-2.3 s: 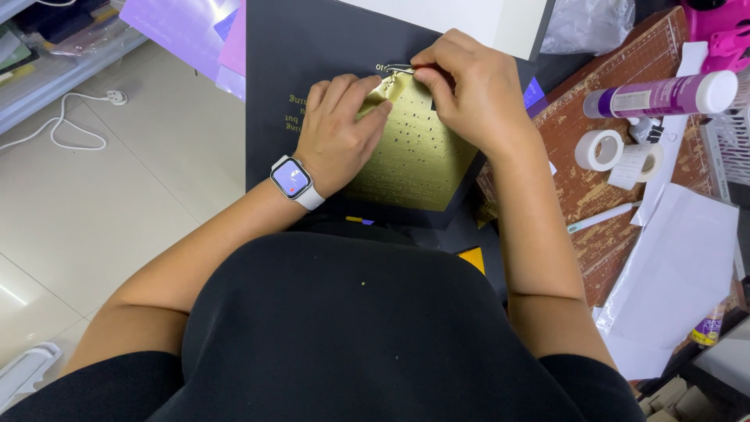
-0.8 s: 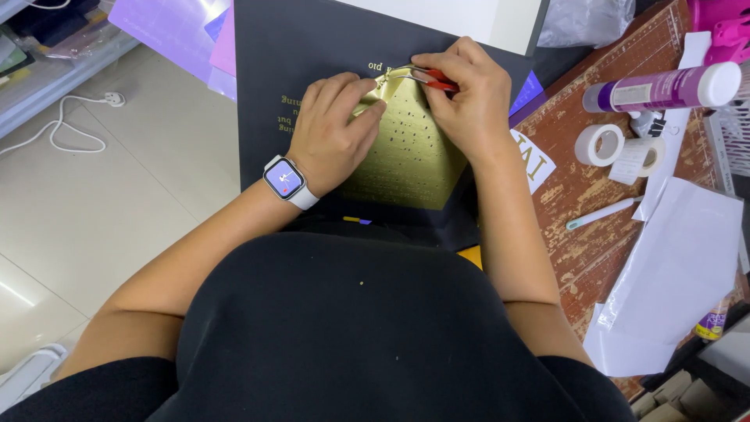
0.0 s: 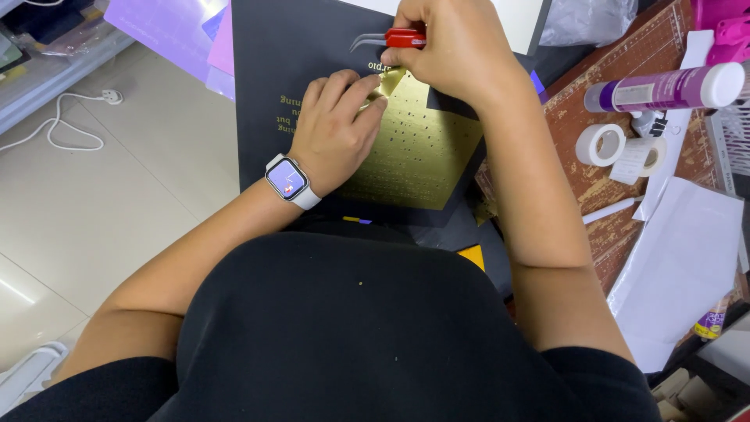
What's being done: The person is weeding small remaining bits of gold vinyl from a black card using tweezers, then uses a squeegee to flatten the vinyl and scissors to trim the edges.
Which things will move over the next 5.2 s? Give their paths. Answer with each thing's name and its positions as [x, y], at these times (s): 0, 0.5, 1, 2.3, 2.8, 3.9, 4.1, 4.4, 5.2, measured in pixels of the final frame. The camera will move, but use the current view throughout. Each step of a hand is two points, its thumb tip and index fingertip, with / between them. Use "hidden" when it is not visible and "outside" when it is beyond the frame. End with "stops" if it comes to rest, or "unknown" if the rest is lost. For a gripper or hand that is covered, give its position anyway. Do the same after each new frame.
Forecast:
red curved tweezers: [396, 39] [393, 41] [395, 43] [429, 53] [436, 86] [448, 83] [450, 42] [442, 54] [430, 61]
left hand: [376, 106]/[380, 100] [378, 107]/[380, 104] [376, 109]/[380, 107] [375, 111]/[374, 114] stops
right hand: [385, 59]/[409, 53] [385, 63]/[412, 48] [390, 62]/[411, 48] [430, 71]/[418, 57] [443, 74]/[419, 72] [432, 69]/[426, 55] [429, 53]/[440, 25] [431, 54]/[432, 51] [426, 57]/[424, 56]

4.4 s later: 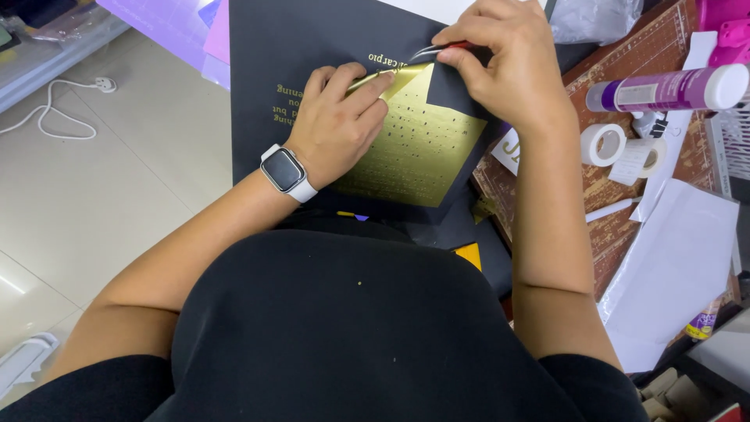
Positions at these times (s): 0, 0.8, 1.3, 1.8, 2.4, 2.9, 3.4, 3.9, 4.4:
red curved tweezers: [445, 48] [433, 55] [438, 52] [436, 54] [435, 53] [436, 52] [426, 54] [425, 55] [435, 55]

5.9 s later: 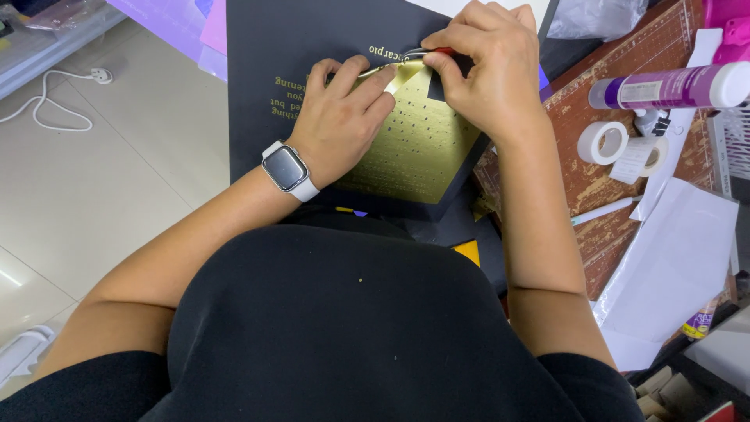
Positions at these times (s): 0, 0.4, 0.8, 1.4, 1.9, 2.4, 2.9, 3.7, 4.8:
red curved tweezers: [435, 50] [427, 52] [426, 52] [426, 52] [444, 49] [456, 74] [442, 99] [442, 107] [429, 111]
left hand: [380, 94]/[380, 102] [382, 95]/[378, 105] [383, 97]/[377, 108] [386, 100]/[380, 108] [377, 102]/[378, 110] [383, 102]/[376, 111] [372, 100]/[366, 110] [367, 101]/[362, 108] [441, 30]/[389, 38]
right hand: [426, 50]/[425, 50] [425, 49]/[426, 48] [427, 50]/[424, 48] [426, 52]/[425, 47] [436, 51]/[434, 41] [448, 66]/[435, 49] [458, 86]/[436, 67] [448, 81]/[434, 76] [432, 86]/[431, 79]

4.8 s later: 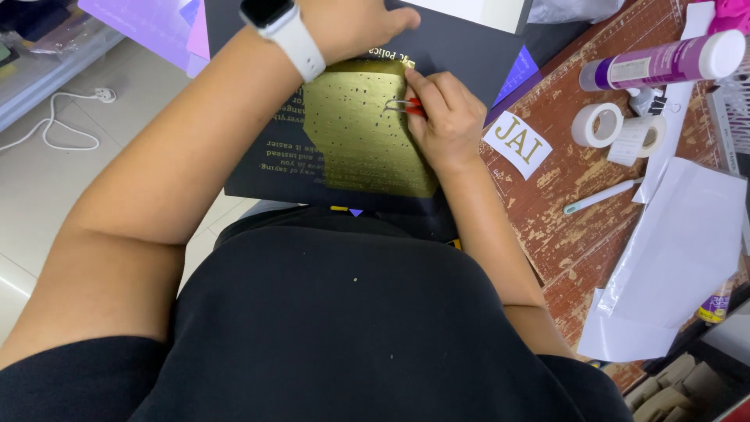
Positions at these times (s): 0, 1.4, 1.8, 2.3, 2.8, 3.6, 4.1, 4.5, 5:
left hand: [420, 26]/[368, 36] [407, 54]/[380, 34] [413, 48]/[376, 28] [409, 60]/[379, 41] [407, 58]/[378, 44] [408, 57]/[376, 44] [403, 61]/[370, 41] [404, 60]/[373, 44] [405, 54]/[367, 38]

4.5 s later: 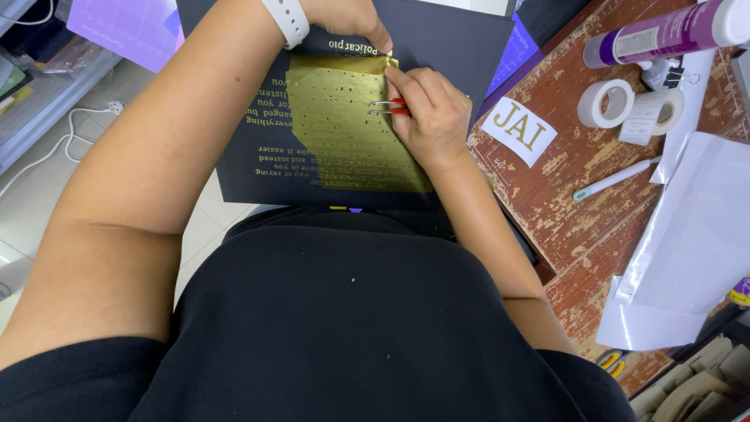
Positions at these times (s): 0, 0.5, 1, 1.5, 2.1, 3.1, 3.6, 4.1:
red curved tweezers: [396, 107] [397, 100] [394, 101] [395, 106] [402, 104] [401, 114] [394, 129] [393, 136]
left hand: [396, 50]/[362, 37] [394, 45]/[353, 31] [397, 51]/[357, 35] [394, 48]/[357, 40] [394, 49]/[360, 36] [396, 29]/[354, 26] [341, 90]/[360, 73] [347, 114]/[359, 78]
right hand: [389, 74]/[391, 71] [390, 68]/[392, 66] [391, 70]/[390, 69] [394, 76]/[390, 74] [398, 74]/[396, 72] [391, 81]/[393, 76] [389, 95]/[388, 81] [392, 102]/[388, 85]

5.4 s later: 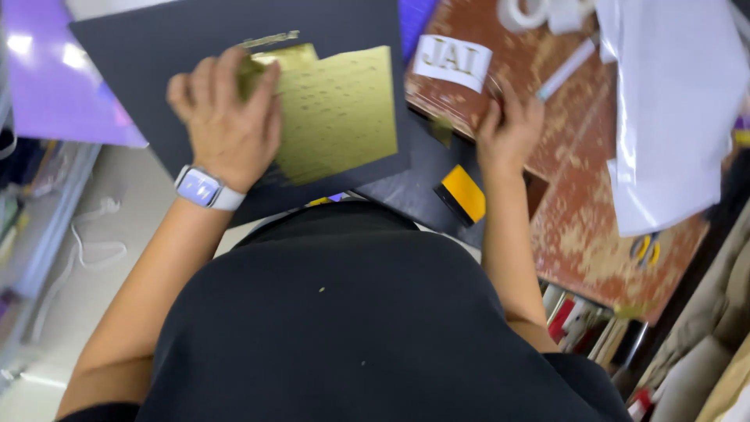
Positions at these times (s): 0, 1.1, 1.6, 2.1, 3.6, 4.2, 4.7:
black card with gold lettering: [264, 94] hidden [249, 95] [253, 89] [307, 81] [285, 100] [282, 99]
gold vinyl sheet: [326, 113] hidden [285, 111] [290, 108] [335, 90] [338, 94] [331, 104]
red curved tweezers: [493, 91] [507, 120] stops
yellow squeegee with black edge: [462, 195] [428, 147] [326, 76] [335, 86] [452, 198] stops
yellow-handled scissors: [645, 249] hidden hidden hidden [681, 266] [636, 247] hidden
right hand: [496, 102]/[504, 80] [440, 163]/[444, 126] [299, 70]/[346, 65] [305, 73]/[345, 74] [681, 257]/[701, 255] [632, 255]/[647, 245] unknown

